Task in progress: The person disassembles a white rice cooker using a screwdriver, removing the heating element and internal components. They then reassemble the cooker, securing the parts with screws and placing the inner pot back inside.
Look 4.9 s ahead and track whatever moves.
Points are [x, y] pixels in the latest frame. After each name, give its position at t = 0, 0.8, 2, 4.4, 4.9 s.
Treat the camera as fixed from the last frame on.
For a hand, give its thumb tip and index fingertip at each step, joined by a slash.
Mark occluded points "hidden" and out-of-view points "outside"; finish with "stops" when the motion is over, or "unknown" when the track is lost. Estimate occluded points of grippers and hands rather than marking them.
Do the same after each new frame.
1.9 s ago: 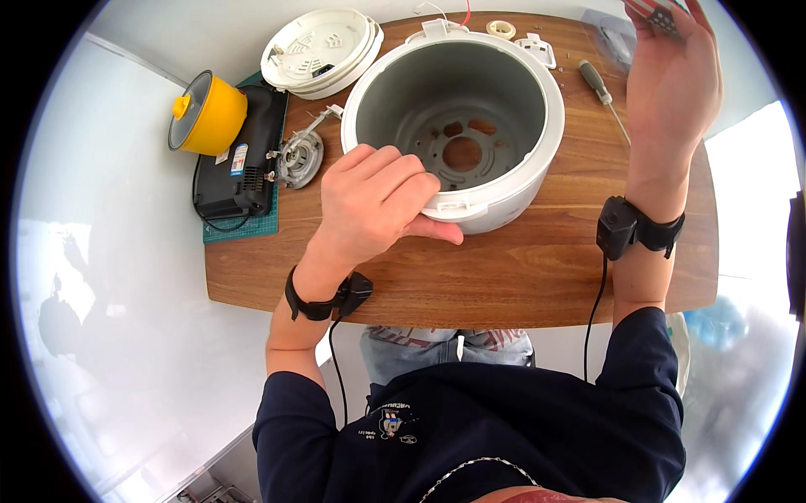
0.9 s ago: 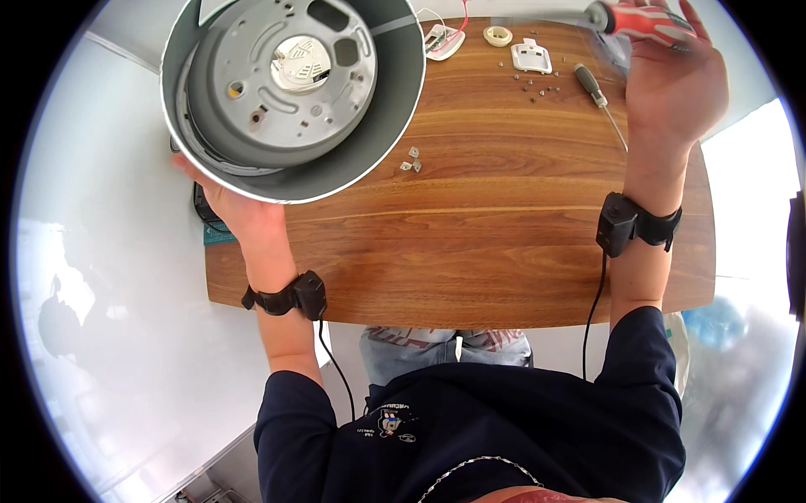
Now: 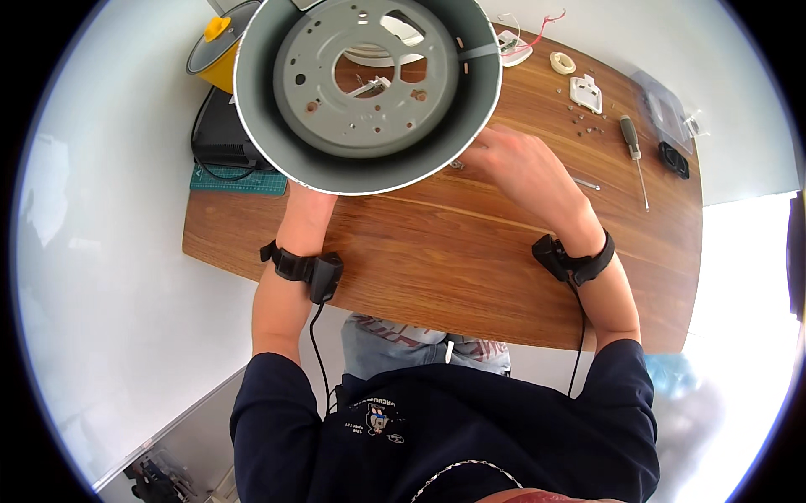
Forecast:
white rice cooker body: [366, 80] [447, 159] [499, 165] [532, 142] [514, 125]
stars-and-stripes screwdriver: [581, 181] [581, 181] [581, 181] [698, 176] [616, 132]
bunch of small metal brackets: [458, 162] hidden [554, 113] hidden hidden
left hand: [313, 92]/[341, 78] [379, 117]/[406, 112] [411, 138]/[431, 128] [387, 119]/[398, 29] [488, 163]/[493, 151]
right hand: [486, 164]/[466, 153] [557, 118]/[556, 112] [572, 119]/[558, 99] unknown

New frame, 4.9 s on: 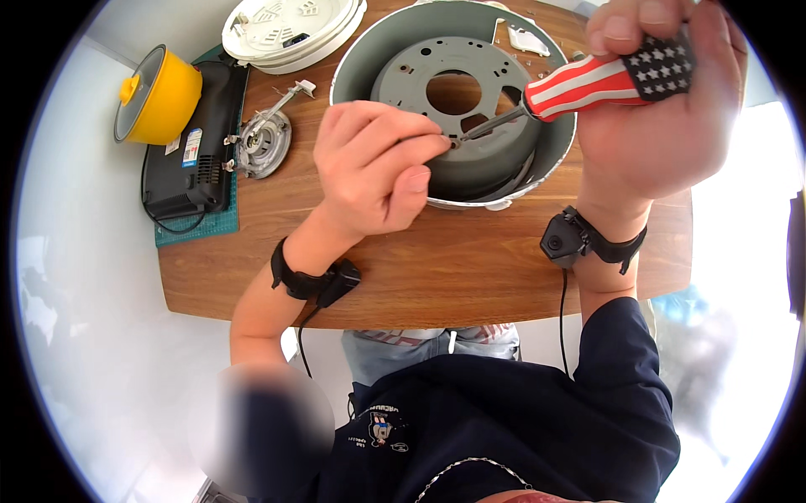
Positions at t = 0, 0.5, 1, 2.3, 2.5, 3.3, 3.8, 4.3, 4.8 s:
white rice cooker body: [453, 106] [432, 96] [423, 83] [426, 87] [427, 87] [424, 89] [430, 82] stops
stars-and-stripes screwdriver: [579, 91] [522, 56] [467, 38] [477, 18] [481, 20] [490, 3] outside outside outside
left hand: [431, 161]/[437, 139] [412, 151]/[424, 139] [417, 136]/[416, 131] [416, 136]/[424, 128] [416, 136]/[424, 128] [412, 134]/[423, 125] [409, 136]/[420, 126] unknown

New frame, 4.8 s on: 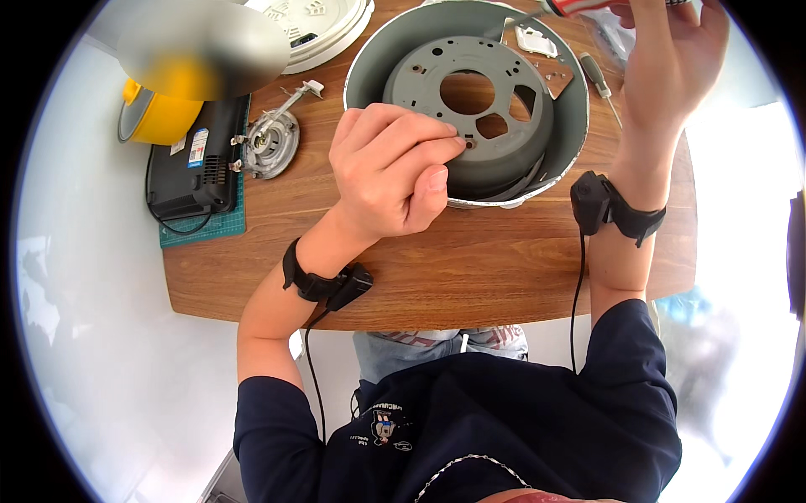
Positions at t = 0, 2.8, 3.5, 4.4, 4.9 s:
stars-and-stripes screwdriver: [569, 5] [649, 44] [626, 42] [603, 34] [579, 25]
left hand: [443, 159]/[449, 144] [384, 50]/outside [365, 92]/[402, 19] stops

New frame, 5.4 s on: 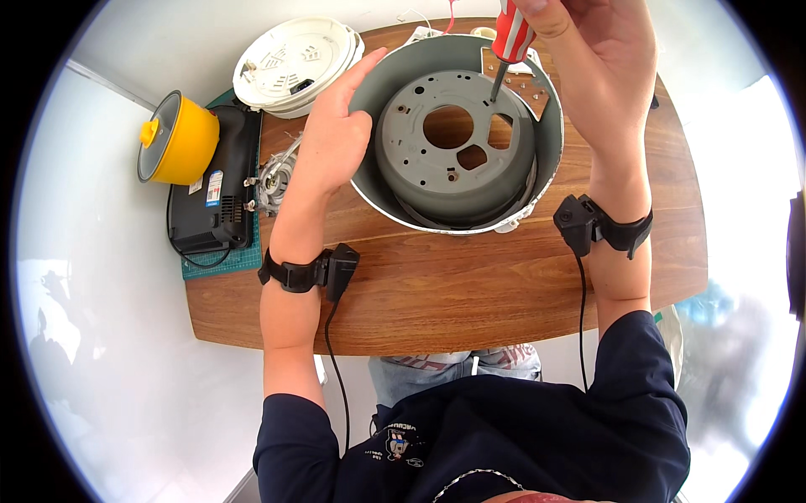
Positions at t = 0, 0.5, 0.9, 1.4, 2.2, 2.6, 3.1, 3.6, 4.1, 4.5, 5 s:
white rice cooker body: [453, 133] [454, 133] [453, 133] [461, 134] [448, 62] [389, 97] [405, 106] [456, 166] [463, 167] [463, 162] [460, 148]
stars-and-stripes screwdriver: [514, 31] [512, 32] [525, 30] [667, 26] [716, 48] [721, 48] [546, 72] [469, 138] [482, 119] [485, 102] [484, 83]
left hand: [361, 119]/[386, 55] [361, 121]/[385, 55] [361, 119]/[384, 56] [439, 165]/[428, 132] [323, 127]/[326, 117] [271, 137]/[290, 115] [310, 144]/[328, 114] [351, 161]/[385, 138] [375, 161]/[397, 149] [355, 154]/[391, 144] [371, 155]/[384, 137]

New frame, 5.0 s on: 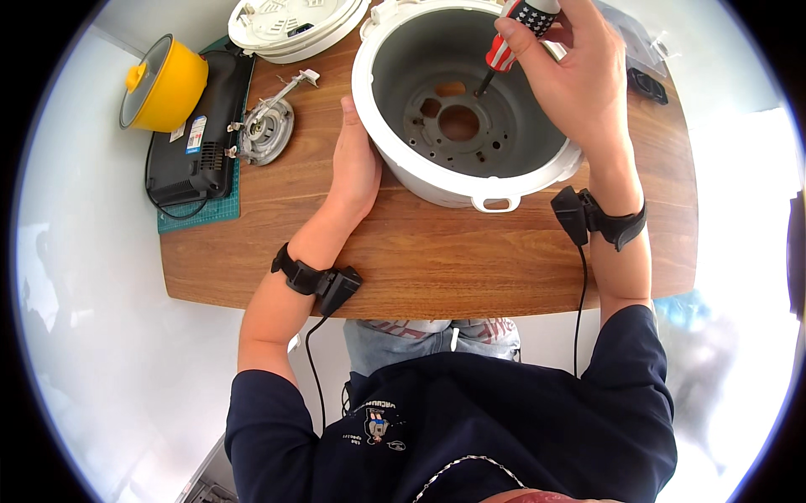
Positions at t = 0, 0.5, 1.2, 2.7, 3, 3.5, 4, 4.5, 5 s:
stars-and-stripes screwdriver: [510, 40] [499, 38] [498, 40] [489, 37] [492, 39] [491, 42] [502, 41] [489, 39] [490, 43]
left hand: [370, 104]/[385, 89] [360, 105]/[374, 85] [364, 104]/[374, 84] [353, 105]/[378, 90] stops
right hand: [516, 21]/outside [500, 32]/outside [501, 31]/outside [504, 23]/outside [501, 18]/outside [510, 13]/outside [502, 19]/outside [496, 16]/outside [494, 24]/outside

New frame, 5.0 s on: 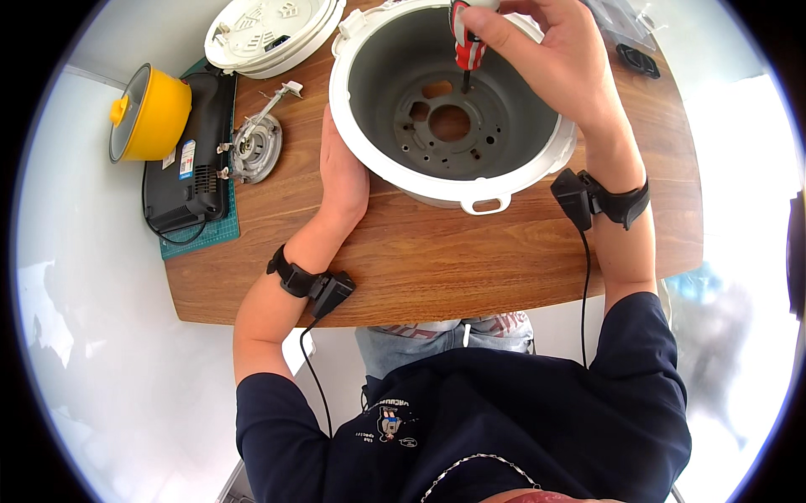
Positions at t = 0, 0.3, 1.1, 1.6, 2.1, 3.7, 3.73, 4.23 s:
white rice cooker body: [453, 106] [452, 105] [465, 101] [470, 94] [466, 93] [468, 93] [468, 93] hidden
stars-and-stripes screwdriver: [470, 38] [477, 37] [477, 42] [477, 39] [507, 44] [491, 36] [489, 34] outside
left hand: [343, 113]/[356, 91] [341, 114]/[355, 91] [347, 105]/[373, 86] [358, 97]/[382, 84] stops
right hand: [471, 18]/outside [478, 9]/outside [477, 12]/outside outside [491, 11]/outside [488, 14]/outside [487, 12]/outside outside

